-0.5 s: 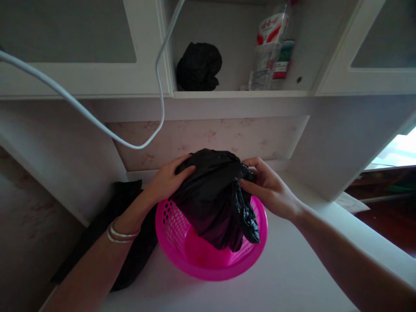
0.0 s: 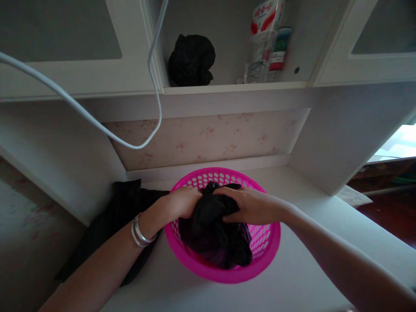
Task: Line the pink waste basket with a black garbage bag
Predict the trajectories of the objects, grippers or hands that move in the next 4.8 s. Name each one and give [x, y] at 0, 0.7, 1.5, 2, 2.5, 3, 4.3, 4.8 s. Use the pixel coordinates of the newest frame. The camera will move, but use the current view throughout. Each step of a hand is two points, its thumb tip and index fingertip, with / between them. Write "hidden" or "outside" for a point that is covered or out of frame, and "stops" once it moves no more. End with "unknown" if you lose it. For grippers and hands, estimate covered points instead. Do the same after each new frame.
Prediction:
black garbage bag with items inside: [214, 229] [216, 229] [218, 231] [220, 228] [216, 219] [215, 225] [218, 207] [231, 242]
right hand: [224, 220]/[211, 196] [228, 218]/[219, 197] [230, 206]/[226, 213] [231, 212]/[222, 196] [251, 195]/[251, 198] [251, 202]/[251, 206] [247, 228]/[232, 221] [287, 278]/[282, 288]

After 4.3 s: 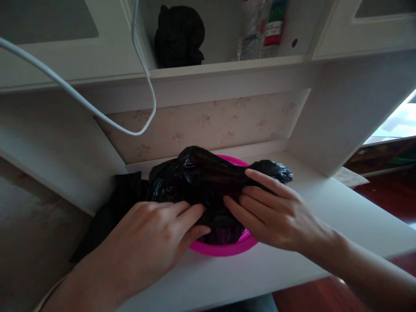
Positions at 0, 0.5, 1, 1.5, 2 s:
black garbage bag with items inside: [211, 189] [226, 221] [218, 219] [227, 218] [222, 214]
left hand: [201, 228]/[202, 219] [175, 265]/[197, 271] [185, 262]/[201, 262] unknown
right hand: [239, 206]/[225, 201] [277, 248]/[272, 257] [258, 233]/[261, 246] [279, 230]/[276, 238] [234, 196]/[224, 183]

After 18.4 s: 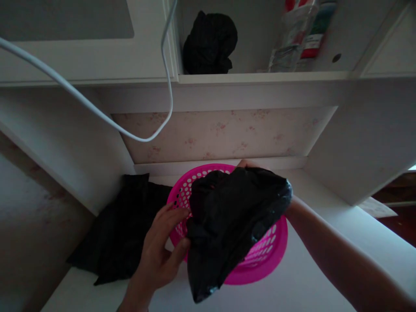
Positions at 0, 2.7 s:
black garbage bag with items inside: [231, 221] [268, 254]
left hand: [186, 238]/[187, 215] [171, 264]/[181, 253]
right hand: [237, 183]/[235, 180] [326, 234]/[278, 219]

